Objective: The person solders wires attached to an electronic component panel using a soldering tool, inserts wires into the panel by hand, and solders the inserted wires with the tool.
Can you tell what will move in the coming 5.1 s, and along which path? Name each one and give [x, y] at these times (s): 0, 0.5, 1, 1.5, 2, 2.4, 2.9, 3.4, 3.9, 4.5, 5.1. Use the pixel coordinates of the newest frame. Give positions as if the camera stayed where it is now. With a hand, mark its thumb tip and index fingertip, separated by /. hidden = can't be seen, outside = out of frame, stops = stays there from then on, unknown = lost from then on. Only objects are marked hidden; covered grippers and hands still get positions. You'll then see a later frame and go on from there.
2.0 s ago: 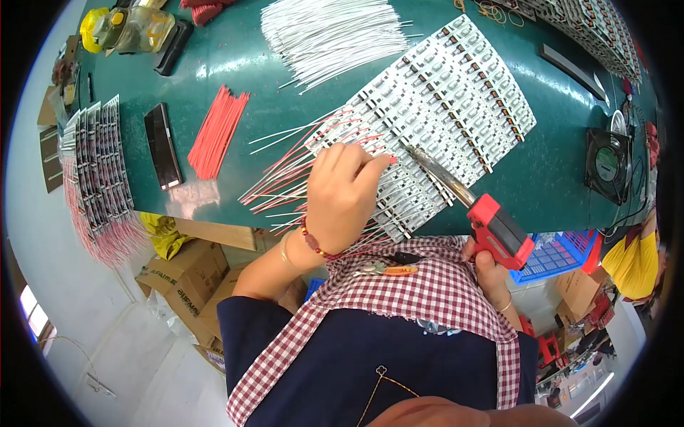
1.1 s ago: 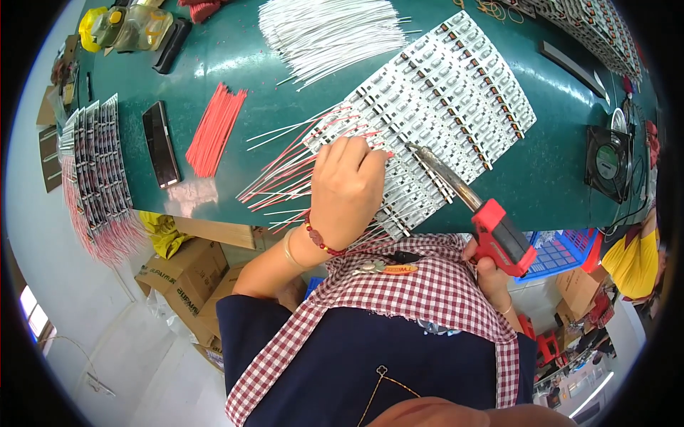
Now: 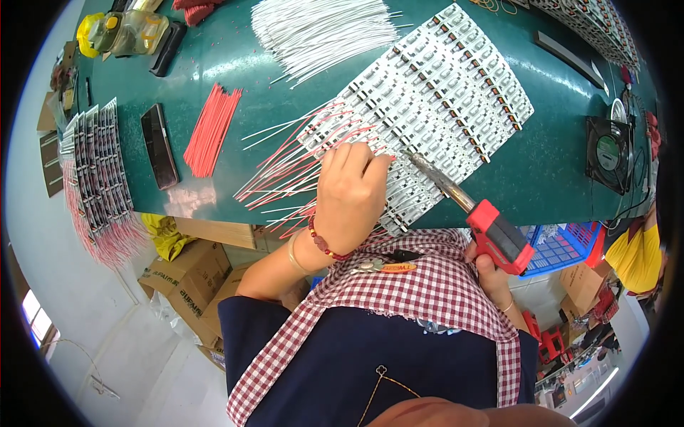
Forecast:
red soldering gun: [483, 217] [475, 212] [486, 216] [483, 223] [479, 224] [475, 223] [487, 227] [483, 229] [477, 229] [488, 233] [484, 235]
small bunch of red wires: [391, 159] [390, 159] [392, 158] [395, 164] [396, 164] [397, 163] [398, 163] [404, 171] [403, 171] [403, 172] hidden
left hand: [381, 165]/[388, 161] [382, 164]/[388, 161] [381, 163]/[388, 161] [382, 172]/[394, 165] [384, 175]/[397, 167] [385, 172]/[397, 167] [387, 168]/[396, 166] [394, 176]/[401, 173] [393, 176]/[400, 175] [390, 176]/[395, 176] [398, 180]/[400, 180]
right hand: [472, 258]/[467, 246] [464, 253]/[463, 244] [474, 259]/[469, 244] [474, 260]/[469, 253] [466, 260]/[465, 252] [462, 258]/[464, 245] [471, 265]/[468, 254] [472, 268]/[469, 257] [465, 262]/[465, 253] [475, 270]/[471, 262] [471, 267]/[470, 259]

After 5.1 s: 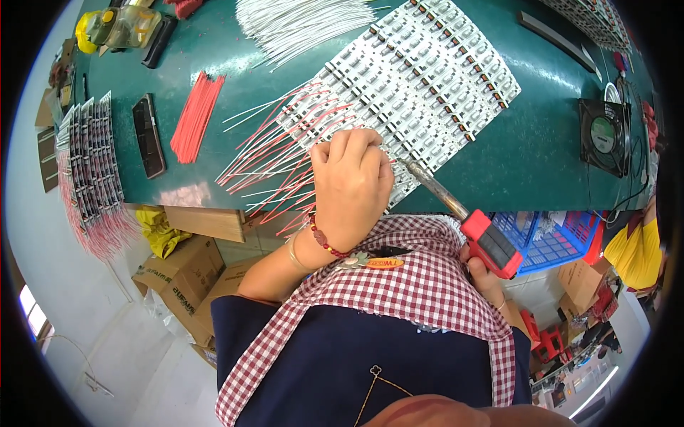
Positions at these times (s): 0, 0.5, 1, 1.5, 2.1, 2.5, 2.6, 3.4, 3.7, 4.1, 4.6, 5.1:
red soldering gun: [476, 225] [481, 226] [477, 226] [480, 225] [487, 225] [474, 226] [470, 224] [480, 228] [484, 224] [494, 218] stops
left hand: [379, 163]/[380, 162] [380, 161]/[380, 160] [385, 162]/[385, 160] [370, 166]/[373, 164] [362, 166]/[358, 163] [381, 163]/[380, 164] [380, 162]/[380, 162] [383, 161]/[380, 158] [382, 160]/[380, 161] [355, 153]/[352, 150] [327, 97]/[324, 97] [384, 174]/[385, 173]
right hand: [462, 259]/[461, 251] [467, 262]/[465, 255] [466, 263]/[464, 256] [469, 261]/[464, 255] [474, 260]/[466, 254] [461, 260]/[460, 252] [460, 258]/[460, 251] [465, 260]/[463, 255] [470, 261]/[463, 253] [481, 258]/[470, 243] [488, 259]/[478, 225] [492, 262]/[476, 232]

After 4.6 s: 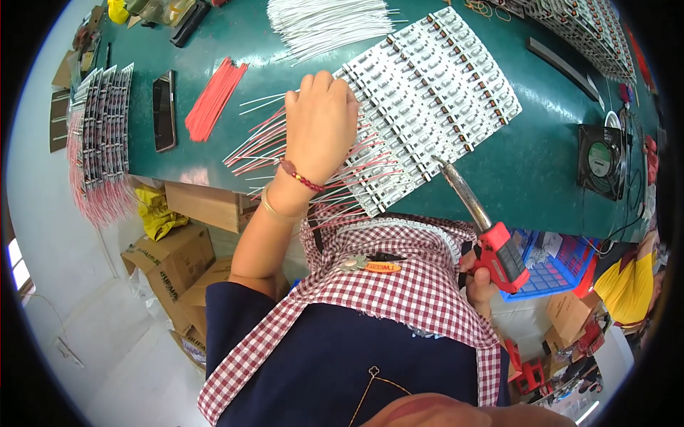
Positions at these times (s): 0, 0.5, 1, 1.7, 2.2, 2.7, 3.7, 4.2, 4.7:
red soldering gun: [494, 238] [493, 238] [471, 239] [477, 242] [483, 247] [475, 249] [484, 254] [478, 247] [469, 241]
left hand: [347, 101]/[345, 101] [391, 181]/[392, 180] [387, 167]/[384, 165] [390, 166]/[385, 164] [397, 181]/[397, 178] [397, 176]/[394, 177] unknown
right hand: [480, 276]/[474, 244] [484, 278]/[471, 250] [458, 272]/[453, 267] [461, 274]/[455, 267] [468, 278]/[460, 271] [459, 278]/[457, 274] [465, 282]/[459, 272] [464, 276]/[457, 271] [454, 271]/[453, 265]

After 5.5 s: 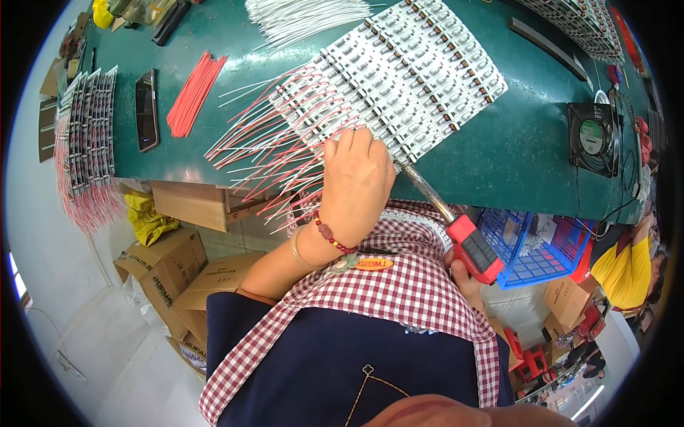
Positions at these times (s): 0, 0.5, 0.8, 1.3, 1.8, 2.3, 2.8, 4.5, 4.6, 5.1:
red soldering gun: [462, 230] [469, 233] [514, 234] [622, 181] [628, 233] [626, 247] [584, 235] [480, 233] [498, 231] [559, 161]
single red wire: hidden hidden hidden hidden hidden [219, 65] [287, 104] hidden hidden hidden
right hand: [447, 263]/[448, 256] [455, 266]/[450, 258] [502, 268]/[493, 237] [622, 203]/[616, 195] [622, 239]/[618, 219] [613, 259]/[611, 230] [570, 265]/[562, 224] [469, 264]/[461, 245] [491, 263]/[476, 237] [551, 193]/[536, 159]

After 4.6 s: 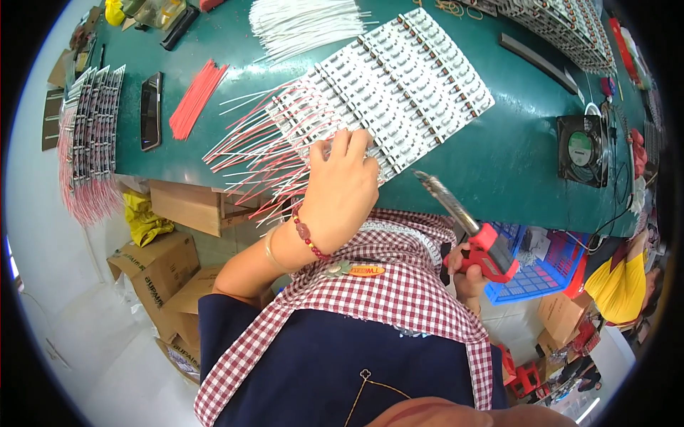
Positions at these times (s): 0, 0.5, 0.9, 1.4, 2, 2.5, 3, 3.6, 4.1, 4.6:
red soldering gun: [483, 239] [544, 167] [501, 166] [551, 199] [558, 198] [564, 191] [557, 167] [565, 171] stops
white component panel with wires: [379, 100] [379, 100] [381, 109] [379, 125] stops
small bunch of white wires: hidden hidden hidden hidden [301, 8] [286, 30] [310, 30] [262, 7] [282, 50] [285, 49]
left hand: [366, 178]/[362, 174] [326, 159]/[321, 138] [361, 148]/[362, 106] [325, 48]/[319, 38] [313, 17]/[311, 20] [274, 17]/[290, 16] [316, 40]/[311, 34] [275, 2]/[280, 14] [282, 36]/[296, 41] [294, 37]/[303, 42]
right hand: [476, 271]/[461, 246] [536, 199]/[520, 166] [486, 208]/[469, 167] [533, 238]/[522, 195] [537, 236]/[533, 186] [544, 230]/[533, 185] [545, 212]/[528, 168] [552, 207]/[535, 168] [552, 203]/[536, 163] [561, 201]/[538, 157]

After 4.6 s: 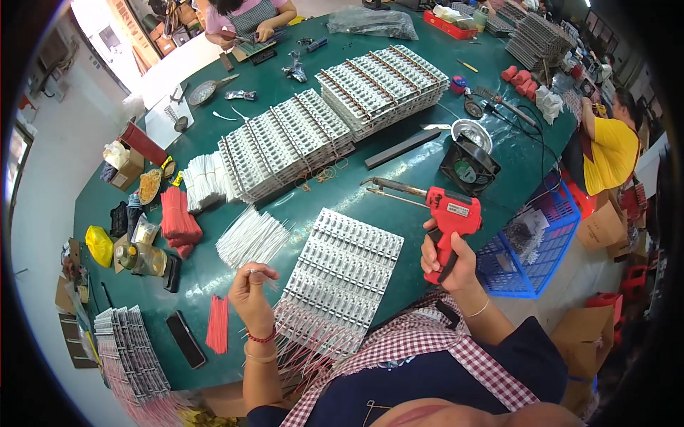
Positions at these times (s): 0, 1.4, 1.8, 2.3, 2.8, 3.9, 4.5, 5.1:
red soldering gun: [448, 209] [480, 198] [500, 200] [529, 187] [532, 173] [548, 169] [545, 166] [543, 164]
small bunch of white wires: [260, 278] [546, 324] [579, 319] [388, 305] [376, 301] [333, 307] [338, 301] [339, 305]
left hand: [260, 270]/[266, 269] [539, 338]/[523, 330] [558, 330]/[547, 329] [385, 309]/[391, 310] [375, 305]/[381, 308] [332, 300]/[334, 301] [333, 299]/[340, 299] [337, 303]/[344, 301]
right hand: [457, 232]/[427, 224] [493, 218]/[460, 206] [510, 221]/[478, 206] [538, 206]/[516, 195] [546, 190]/[524, 178] [555, 186]/[540, 178] unknown

